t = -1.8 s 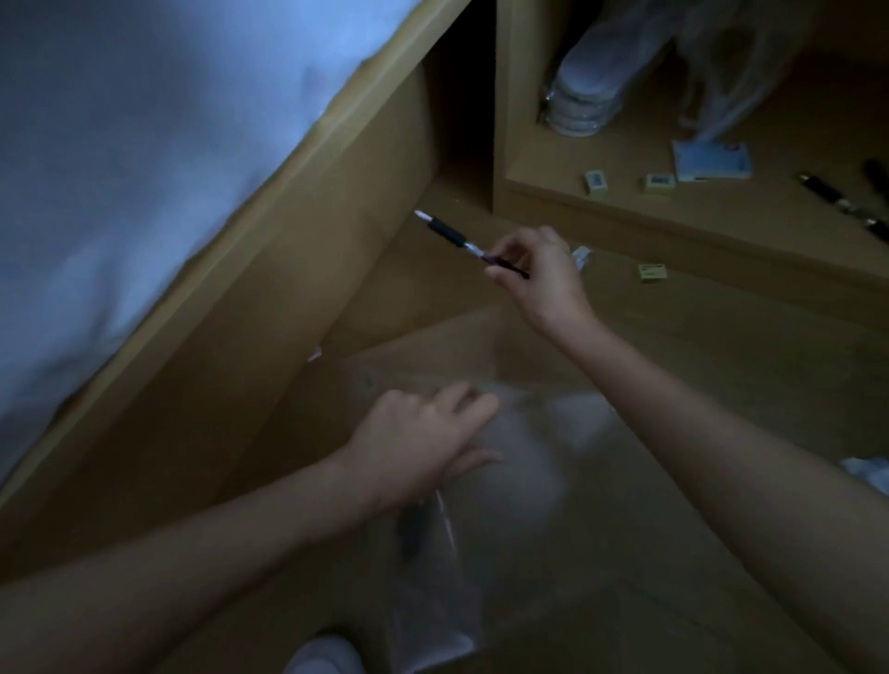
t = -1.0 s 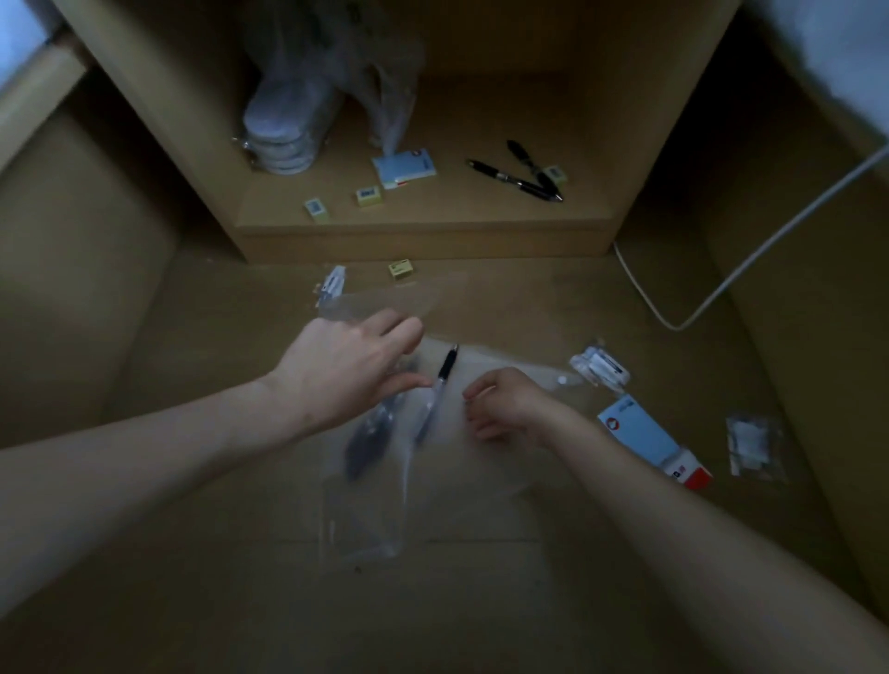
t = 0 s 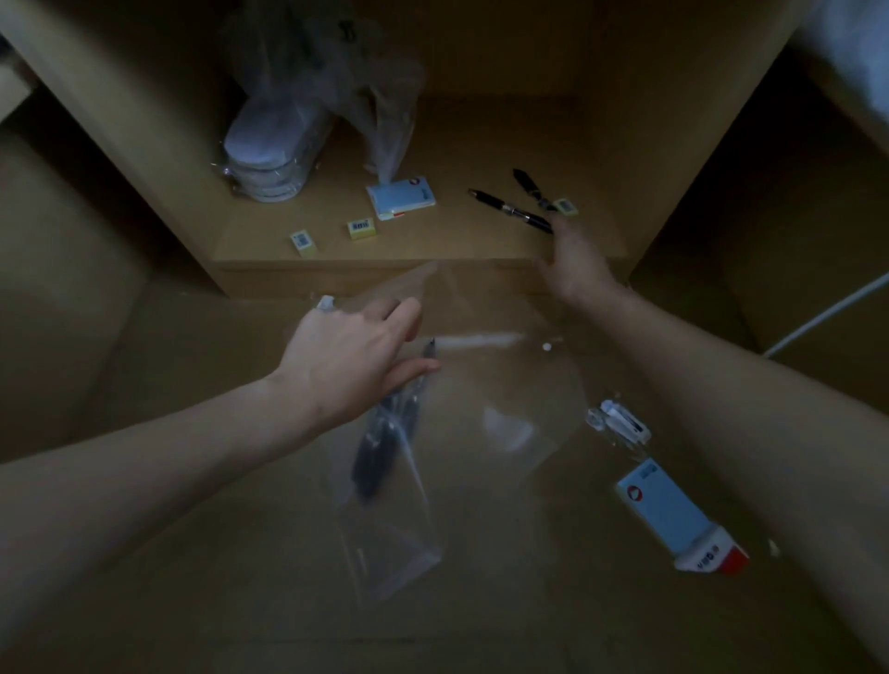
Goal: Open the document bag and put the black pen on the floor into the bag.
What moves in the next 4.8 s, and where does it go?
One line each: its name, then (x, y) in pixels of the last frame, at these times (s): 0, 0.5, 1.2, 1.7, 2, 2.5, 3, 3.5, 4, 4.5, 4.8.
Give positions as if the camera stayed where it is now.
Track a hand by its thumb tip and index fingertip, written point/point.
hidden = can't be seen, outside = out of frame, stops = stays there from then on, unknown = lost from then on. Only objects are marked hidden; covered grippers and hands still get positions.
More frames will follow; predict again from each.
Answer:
clear plastic document bag: (438, 424) (418, 409) (382, 451) (403, 439) (411, 429) (408, 439) (410, 461) (392, 482) (386, 488) (384, 488) (396, 492)
black pen: (511, 211) (502, 222) (380, 413) hidden hidden hidden hidden hidden hidden hidden hidden
black pen: (539, 196) (539, 196) (539, 196) (539, 196) (539, 196) (557, 225) (532, 276) (513, 259) (453, 441) (423, 459) (428, 458)
left hand: (446, 355)/(412, 319) (415, 356)/(379, 338) (397, 372)/(377, 335) (411, 376)/(385, 347) (412, 377)/(383, 363) (421, 383)/(385, 365) (418, 387)/(381, 356) (396, 411)/(368, 367) (406, 424)/(373, 392) (405, 428)/(374, 395) (417, 430)/(386, 393)
right hand: (542, 253)/(550, 208) (532, 231)/(531, 225) (450, 425)/(448, 420) (529, 257)/(537, 250) (561, 238)/(576, 216) (570, 253)/(583, 239) (571, 265)/(567, 261) (547, 220)/(543, 217) (459, 398)/(465, 405) (516, 355)/(512, 365) (549, 412)/(554, 405)

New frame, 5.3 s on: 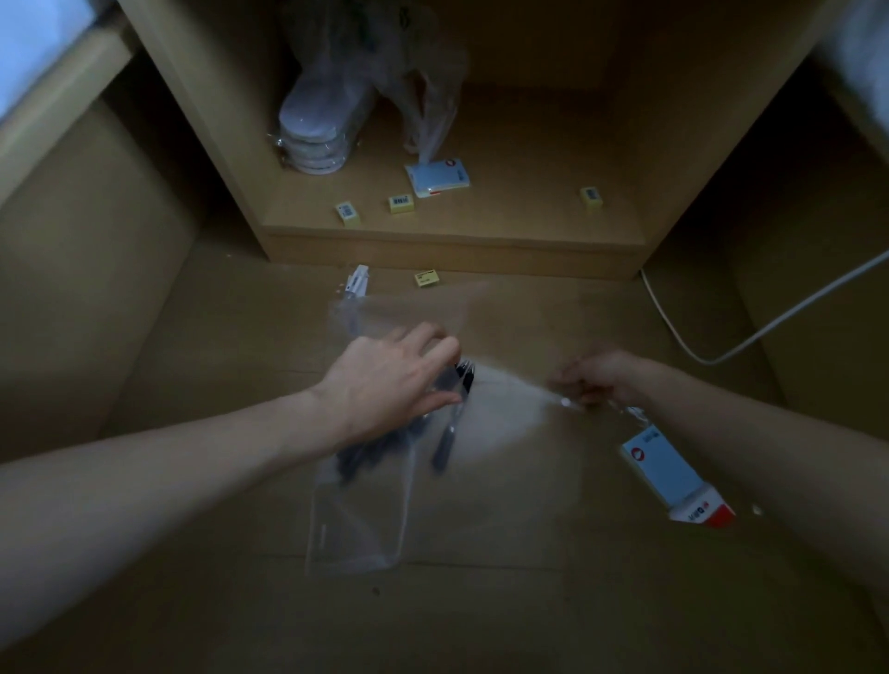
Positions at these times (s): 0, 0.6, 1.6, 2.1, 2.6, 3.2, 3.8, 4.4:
clear plastic document bag: (438, 438) (434, 439) (439, 400) (440, 375) (468, 298) (469, 455) (473, 459) (475, 459)
black pen: (453, 420) hidden (479, 384) (483, 361) (511, 301) (505, 428) (506, 434) (503, 426)
left hand: (463, 392)/(437, 358) (482, 427)/(502, 372) (341, 394)/(342, 395) (345, 413)/(348, 412) (364, 363)/(367, 362) (388, 451)/(380, 459) (467, 417)/(483, 378) (470, 437)/(475, 411)
right hand: (558, 383)/(562, 380) (558, 393)/(558, 398) (565, 345)/(554, 334) (568, 273)/(557, 261) (605, 203)/(590, 185) (543, 377)/(533, 366) (517, 418)/(503, 412) (507, 426)/(501, 411)

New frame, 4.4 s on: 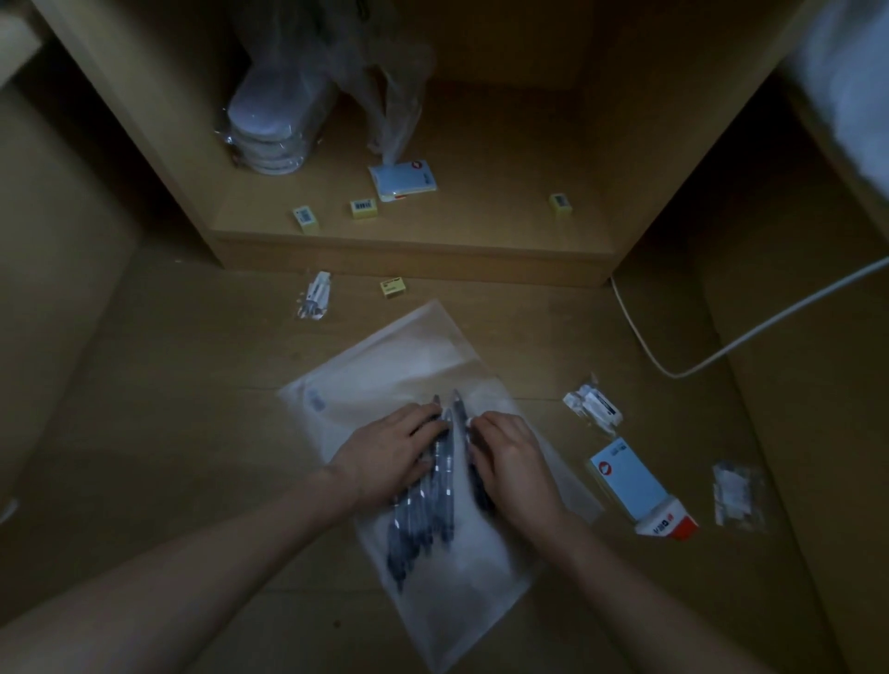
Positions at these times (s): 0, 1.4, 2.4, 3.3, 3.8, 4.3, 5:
clear plastic document bag: (442, 479) (438, 470) (436, 492) (424, 489) stops
left hand: (436, 458)/(442, 428) (447, 454)/(477, 400) (427, 487)/(437, 410) (412, 496)/(441, 458) (410, 503)/(440, 458) (403, 504)/(442, 457) (324, 433)/(300, 386)
right hand: (474, 444)/(468, 427) (484, 455)/(474, 424) (476, 459)/(471, 429) (452, 452)/(451, 434) (455, 462)/(446, 438) (469, 485)/(456, 465) (491, 424)/(505, 385)

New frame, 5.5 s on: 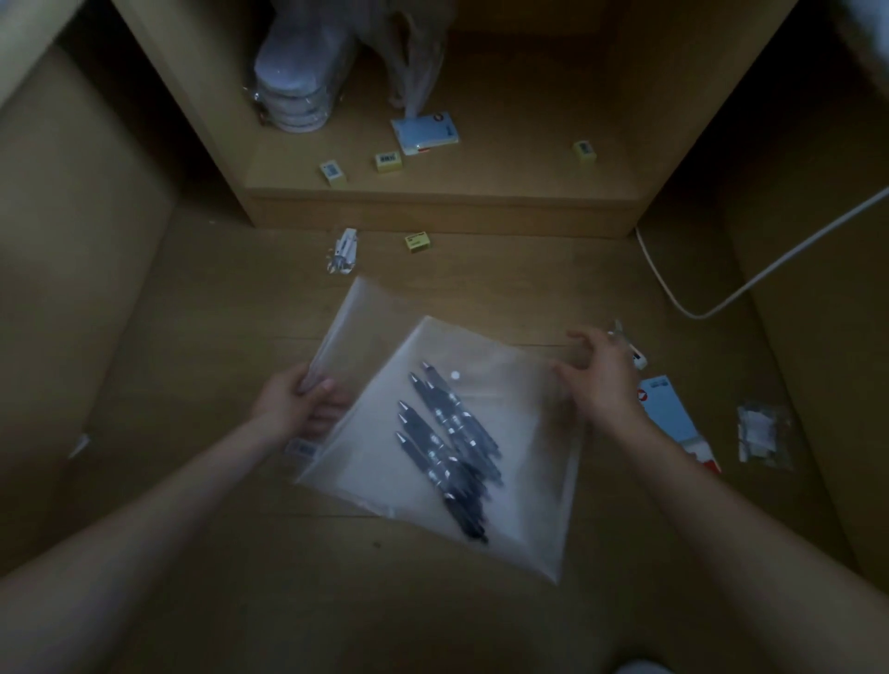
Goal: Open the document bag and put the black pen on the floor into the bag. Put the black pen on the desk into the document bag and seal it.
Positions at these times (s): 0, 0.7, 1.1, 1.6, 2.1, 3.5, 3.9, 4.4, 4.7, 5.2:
clear plastic document bag: (447, 428) (419, 348) (438, 184) hidden hidden hidden hidden hidden hidden outside
left hand: (331, 384)/(332, 383) (287, 327)/(294, 329) (263, 193)/(272, 191) unknown
right hand: (551, 361)/(566, 334) (544, 379)/(534, 377) (625, 241)/(602, 230) unknown

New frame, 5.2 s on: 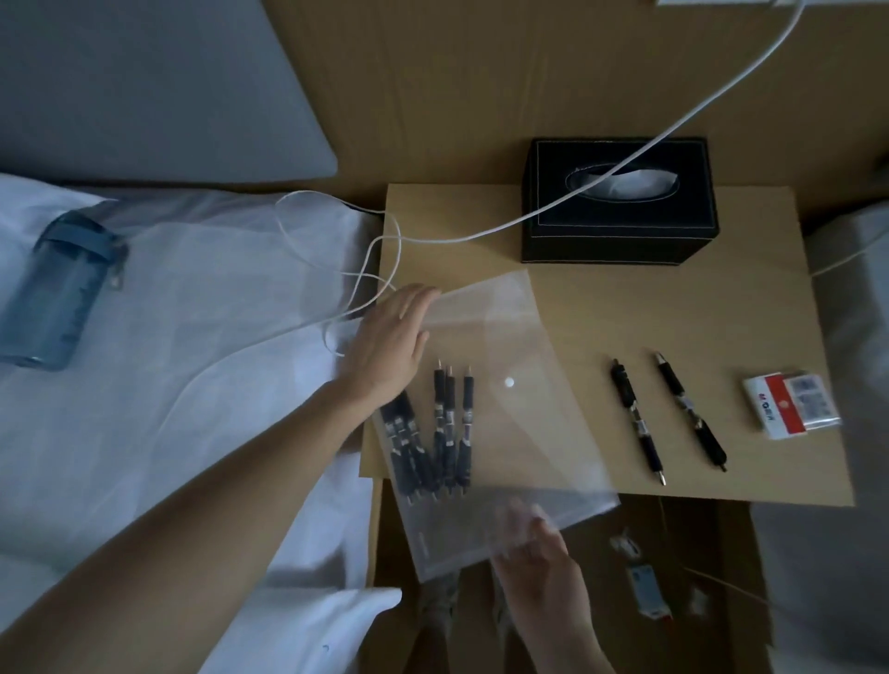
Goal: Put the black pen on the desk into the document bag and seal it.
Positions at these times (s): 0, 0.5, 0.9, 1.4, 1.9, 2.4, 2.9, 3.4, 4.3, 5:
clear plastic document bag: (479, 424) (470, 411) (471, 408) (470, 409) (471, 414) (488, 416) (494, 410) (498, 408) (505, 412) (493, 417)
black pen: (638, 421) (638, 421) (638, 421) (638, 421) (638, 421) (638, 421) (638, 421) (638, 421) (715, 382) (586, 394)
left hand: (423, 330)/(431, 293) (471, 436)/(466, 385) (475, 436)/(472, 376) (474, 438)/(471, 377) (474, 434)/(481, 383) (534, 402)/(557, 360) (547, 394)/(541, 382) (540, 379)/(521, 362) (517, 393)/(506, 377) (518, 398)/(506, 383)
right hand: (528, 512)/(519, 505) (566, 535)/(550, 538) (519, 401)/(530, 376) (514, 420)/(516, 399) (542, 364)/(541, 372) (623, 355)/(622, 356) (637, 366)/(629, 362) (660, 373)/(644, 370) (695, 383)/(691, 363) (584, 383)/(570, 386)

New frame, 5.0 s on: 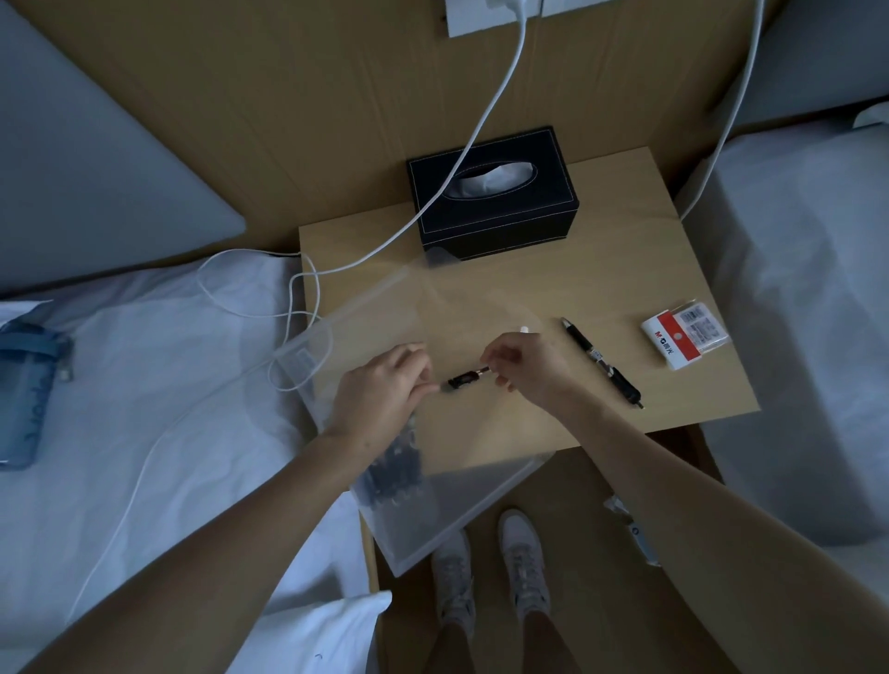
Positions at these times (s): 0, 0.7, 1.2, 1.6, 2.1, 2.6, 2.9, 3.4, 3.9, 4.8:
clear plastic document bag: (414, 410) (406, 411) (407, 419) (418, 418) (441, 409) (434, 405) (431, 403) (425, 405) (439, 406) (425, 417)
black pen: (489, 370) (498, 371) (437, 432) hidden hidden hidden hidden hidden hidden hidden
black pen: (601, 363) (601, 363) (601, 363) (601, 363) (598, 357) (510, 337) (468, 408) (443, 429) hidden hidden
left hand: (434, 388)/(417, 377) (434, 384)/(416, 385) (430, 393)/(415, 391) (439, 391)/(424, 385) (466, 382)/(446, 379) (462, 382)/(444, 378) (458, 381)/(442, 375) (449, 384)/(435, 381) (473, 396)/(465, 380) (422, 431)/(446, 388)
right hand: (498, 361)/(484, 366) (508, 368)/(490, 367) (436, 432)/(440, 424) (499, 383)/(488, 369) (617, 362)/(600, 349) (521, 337)/(513, 336) (474, 401)/(474, 406) (479, 398)/(466, 401) (556, 342)/(574, 323) (468, 383)/(460, 379)

